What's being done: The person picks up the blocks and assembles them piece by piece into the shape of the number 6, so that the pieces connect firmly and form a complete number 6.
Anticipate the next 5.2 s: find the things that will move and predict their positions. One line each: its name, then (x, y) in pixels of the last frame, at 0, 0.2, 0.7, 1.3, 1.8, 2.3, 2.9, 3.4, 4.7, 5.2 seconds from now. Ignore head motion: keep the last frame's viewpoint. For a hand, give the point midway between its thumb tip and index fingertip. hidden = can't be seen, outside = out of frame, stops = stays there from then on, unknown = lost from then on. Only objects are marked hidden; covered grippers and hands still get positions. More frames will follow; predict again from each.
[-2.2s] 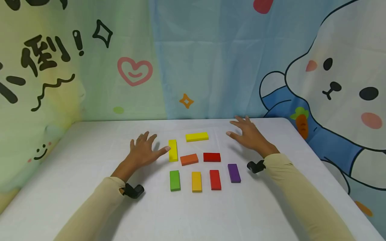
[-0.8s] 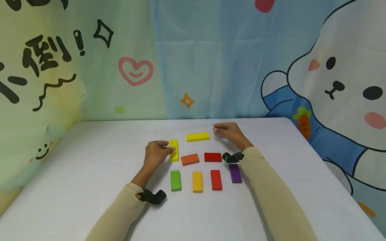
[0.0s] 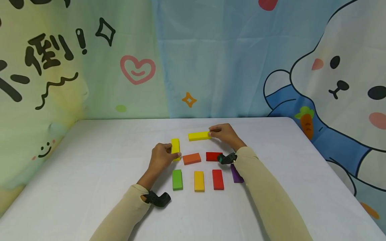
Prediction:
long yellow block: (200, 136) (199, 136) (199, 137) (201, 133) (200, 131) (197, 131) (193, 129) (189, 130) (185, 131) (183, 132)
right hand: (213, 131) (213, 132) (211, 134) (213, 130) (213, 126) (209, 124) (206, 122) (201, 122) (196, 123) (195, 124)

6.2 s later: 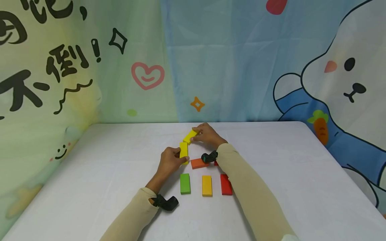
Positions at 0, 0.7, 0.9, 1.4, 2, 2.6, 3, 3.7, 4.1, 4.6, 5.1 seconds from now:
right hand: (196, 133) (198, 131) (200, 130) (202, 128) (204, 144) (206, 153) (208, 158) (207, 159) (206, 160) (206, 161) (204, 162)

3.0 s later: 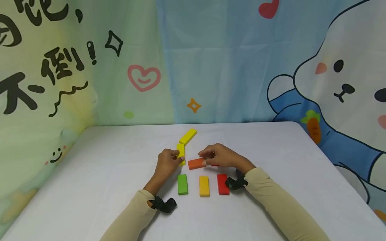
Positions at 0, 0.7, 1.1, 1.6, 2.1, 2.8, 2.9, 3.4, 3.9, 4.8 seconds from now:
right hand: (205, 158) (203, 160) (203, 161) (202, 161) (201, 163) (201, 164) (201, 164) (200, 164) (200, 164) (202, 159)

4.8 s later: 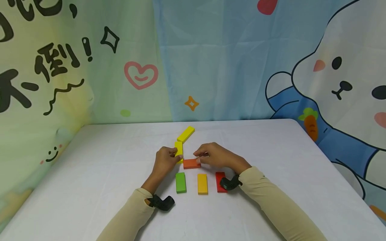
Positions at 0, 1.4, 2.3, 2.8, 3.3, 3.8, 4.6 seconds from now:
red block: hidden (218, 159) (218, 159) (217, 160) (214, 162) (211, 164) (210, 164)
right hand: (200, 157) (220, 155) (221, 158) (220, 160) (217, 161) (214, 163) (214, 163)

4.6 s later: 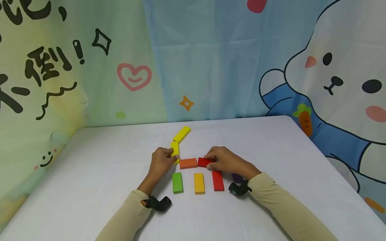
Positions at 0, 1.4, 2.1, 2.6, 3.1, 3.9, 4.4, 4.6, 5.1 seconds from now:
red block: (218, 181) (218, 181) (218, 181) (218, 181) (218, 181) (218, 180) (221, 180) (224, 179) (224, 175)
right hand: (210, 162) (209, 162) (214, 156) (216, 162) (219, 169) (219, 179) (222, 178) (225, 177) (225, 173)

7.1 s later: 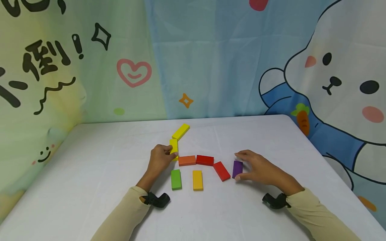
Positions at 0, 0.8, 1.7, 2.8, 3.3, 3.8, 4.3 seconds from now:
purple block: (238, 169) (238, 169) (238, 168) (236, 180) (232, 189) (228, 192) (228, 191)
right hand: (238, 166) (239, 169) (239, 167) (237, 177) (233, 188) (228, 191) (228, 191)

